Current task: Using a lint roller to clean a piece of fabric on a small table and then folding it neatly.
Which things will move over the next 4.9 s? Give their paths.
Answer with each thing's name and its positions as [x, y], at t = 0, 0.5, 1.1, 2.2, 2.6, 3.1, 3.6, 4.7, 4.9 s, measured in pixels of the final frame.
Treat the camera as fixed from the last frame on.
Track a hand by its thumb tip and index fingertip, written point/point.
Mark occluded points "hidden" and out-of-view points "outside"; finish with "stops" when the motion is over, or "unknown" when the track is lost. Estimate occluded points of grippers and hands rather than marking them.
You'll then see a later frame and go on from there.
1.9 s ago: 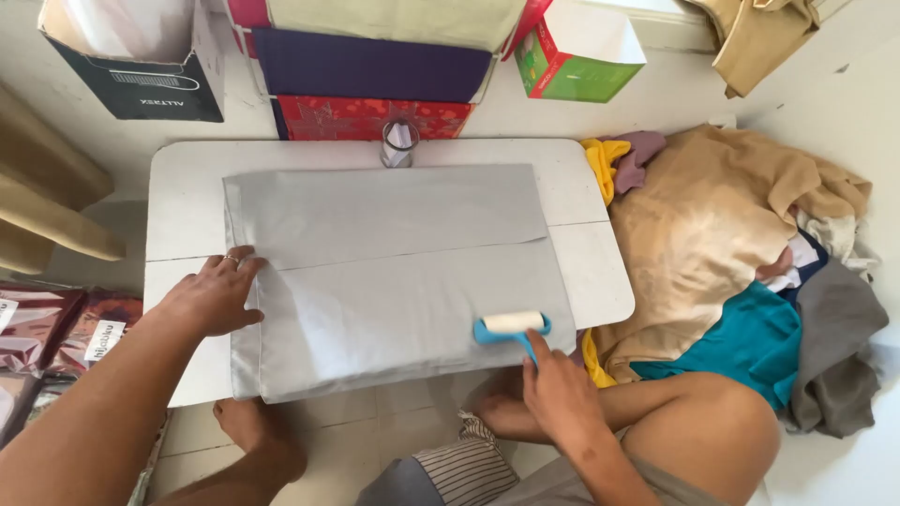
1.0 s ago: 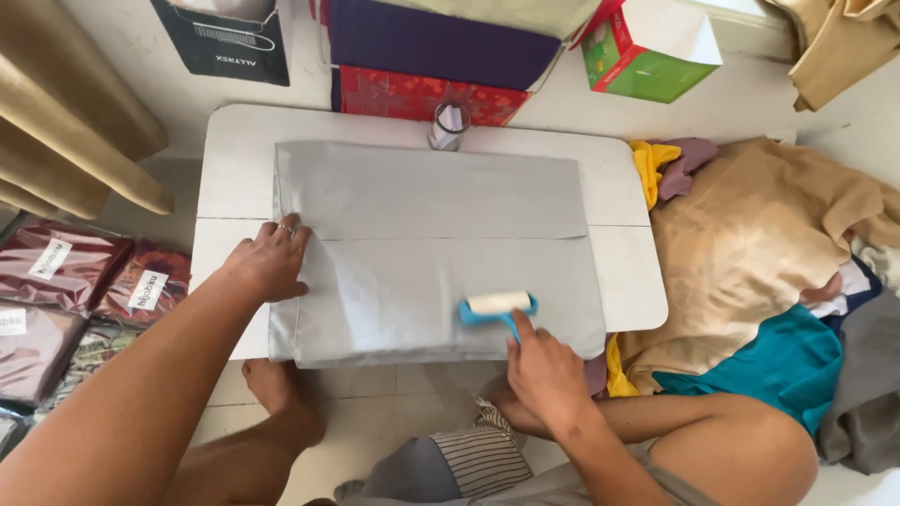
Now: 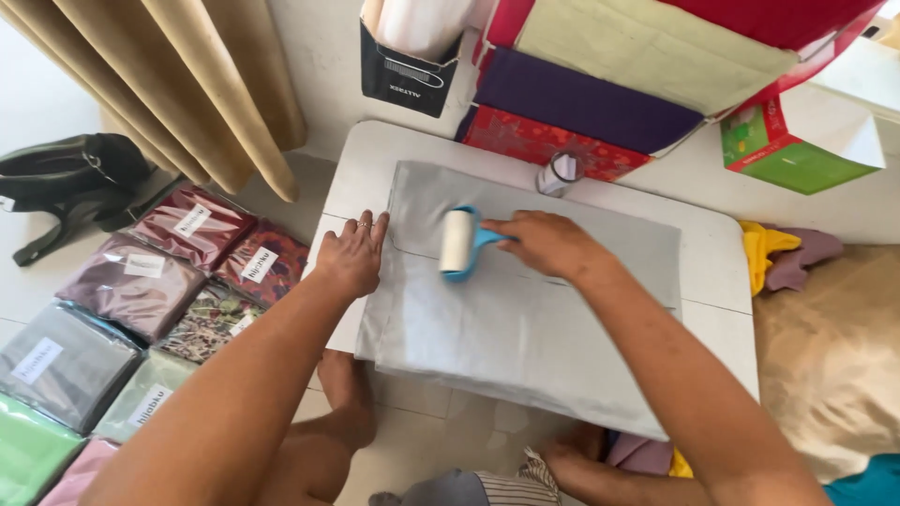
blue lint roller: [465, 240] [481, 189] [463, 196] [653, 313] [645, 335] [419, 284] [534, 317] [392, 336] [409, 338]
left hand: [365, 273]/[380, 220] [361, 278]/[375, 221] [376, 273]/[397, 235] [387, 305]/[409, 247] [371, 273]/[396, 249] [363, 261]/[390, 239] [391, 305]/[401, 254] [375, 266]/[401, 255] [379, 274]/[401, 252]
right hand: [500, 244]/[482, 229] [510, 182]/[494, 167] [498, 208]/[484, 184] [699, 334]/[682, 304] [694, 354]/[669, 324] [454, 298]/[435, 275] [577, 336]/[559, 311] [423, 352]/[408, 329] [445, 353]/[426, 326]

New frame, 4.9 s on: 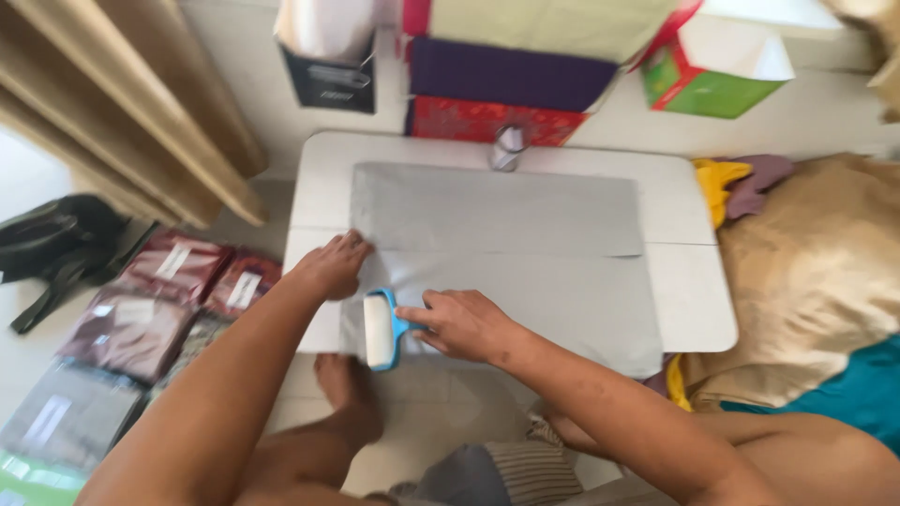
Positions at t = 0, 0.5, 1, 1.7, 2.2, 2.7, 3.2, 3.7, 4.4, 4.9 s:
blue lint roller: [387, 327] [835, 26] [781, 101] stops
left hand: [351, 276]/[369, 252] [359, 266]/[369, 244] [395, 276]/[402, 241] [514, 412]/[522, 344] [487, 372]/[517, 328] [612, 393]/[624, 380] [650, 340]/[687, 348] [654, 345]/[675, 353] [650, 341]/[677, 334] [527, 354]/[518, 357]
right hand: [419, 333]/[397, 311] [822, 89]/[865, 41] [830, 133]/outside [639, 346]/[670, 360] [656, 380]/[657, 378] [658, 376]/[667, 367] [660, 383]/[669, 375] [674, 383]/[676, 376] [679, 402]/[691, 392] [643, 372]/[642, 368]

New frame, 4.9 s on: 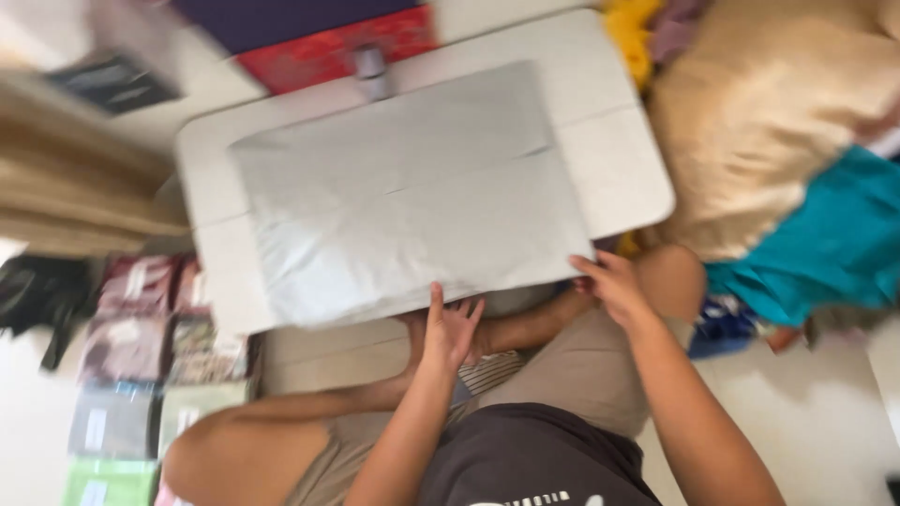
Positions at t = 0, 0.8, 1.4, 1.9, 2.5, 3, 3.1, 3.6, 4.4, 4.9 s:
light grey fabric: [411, 194] [419, 201] [413, 208] [408, 207] [412, 210] [409, 229] [415, 244] [408, 216] [399, 197] [399, 197]
left hand: [431, 277]/[444, 278] [324, 319]/[334, 310] [280, 333]/[281, 327] [281, 341]/[301, 344] [287, 340]/[296, 325] [285, 358]/[291, 352] [287, 379]/[293, 367] [253, 250]/[252, 246] [263, 200]/[256, 182] [219, 196]/[198, 175]
right hand: [571, 259]/[578, 254] [590, 246]/[596, 243] [592, 252]/[586, 246] [589, 259]/[580, 254] [600, 279]/[573, 260] [603, 289]/[589, 282] [612, 300]/[595, 295] [593, 169]/[595, 166] [549, 104]/[580, 75] [482, 161]/[489, 124]

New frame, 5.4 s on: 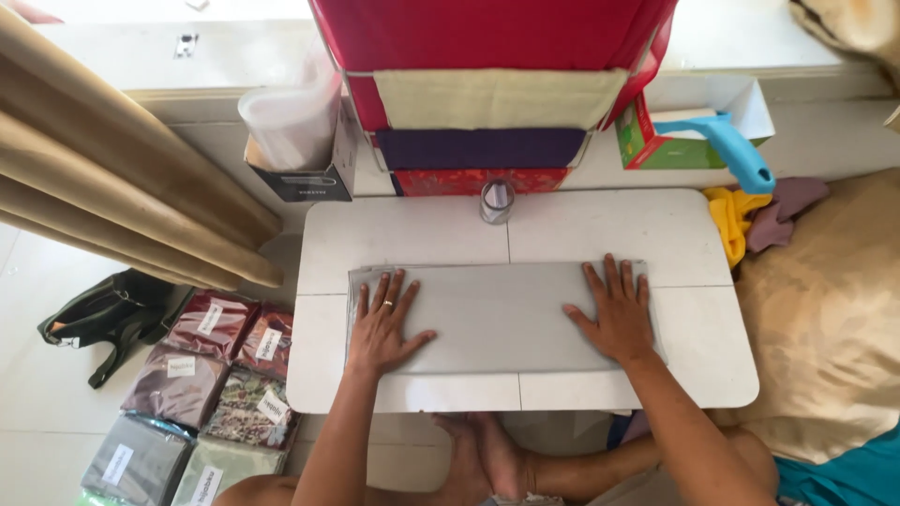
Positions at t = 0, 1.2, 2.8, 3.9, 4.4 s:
blue lint roller: [712, 131] [640, 174] [620, 346] [618, 315] [618, 293]
left hand: [437, 333]/[417, 284] [466, 462]/[447, 437] unknown
right hand: [567, 306]/[587, 266] [701, 221]/[710, 185] [635, 374]/[638, 354] [637, 345]/[643, 321] [634, 322]/[643, 300]

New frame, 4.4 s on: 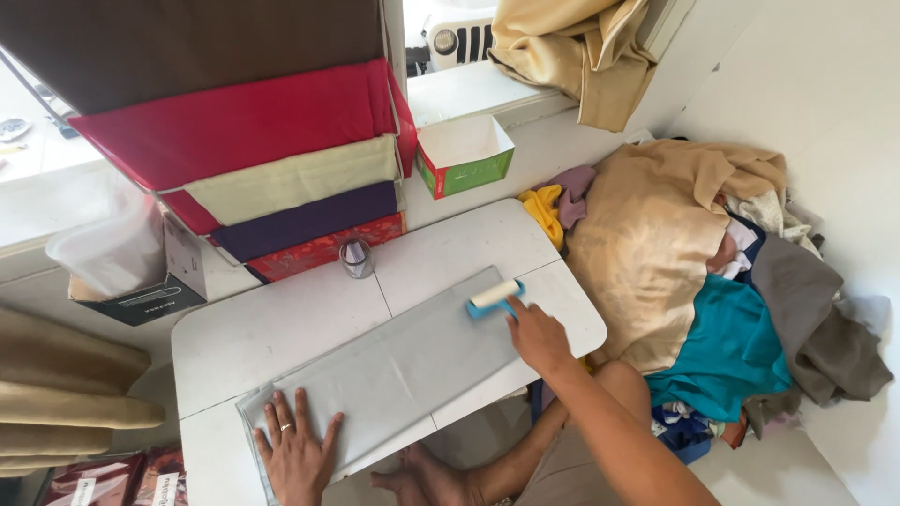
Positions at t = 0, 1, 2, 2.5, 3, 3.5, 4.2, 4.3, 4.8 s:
blue lint roller: [498, 299] [426, 382] [412, 402] [326, 443] [337, 390] [252, 420] [435, 318] [467, 302] [504, 307]
left hand: [338, 415]/[295, 389] [341, 412]/[301, 389] [245, 464]/[231, 445] [211, 471]/[217, 452] [249, 468]/[224, 450] [235, 475]/[207, 453] [328, 422]/[293, 400] stops
right hand: [509, 316]/[510, 296] [463, 380]/[443, 368] [445, 391]/[418, 389] [348, 433]/[322, 438] [372, 385]/[345, 382] [292, 407]/[264, 403] [465, 308]/[442, 305] [496, 291]/[473, 288] [526, 321]/[519, 297]

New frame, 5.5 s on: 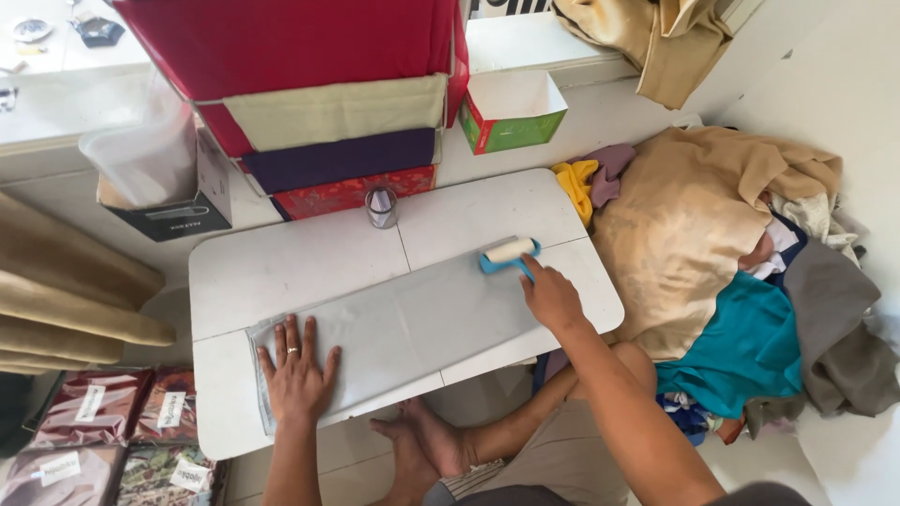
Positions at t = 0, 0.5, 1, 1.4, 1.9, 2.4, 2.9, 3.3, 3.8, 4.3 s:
blue lint roller: [512, 256] [516, 328] [455, 263] [491, 334] [438, 344] [479, 310] [312, 341] [261, 354] [447, 289] [507, 302]
left hand: [337, 348]/[308, 318] [337, 349]/[308, 320] [336, 349]/[307, 319] [336, 349]/[310, 322] [337, 349]/[310, 323] [336, 351]/[310, 324] [254, 398]/[218, 376] [259, 397]/[216, 376] [270, 393]/[223, 374] [271, 392]/[227, 375]
right hand: [524, 278]/[525, 256] [533, 356]/[532, 328] [463, 286]/[467, 263] [506, 357]/[497, 332] [476, 341]/[448, 334] [514, 305]/[490, 298] [352, 332]/[322, 328] [313, 343]/[278, 338] [487, 282]/[459, 277] [546, 297]/[520, 291]

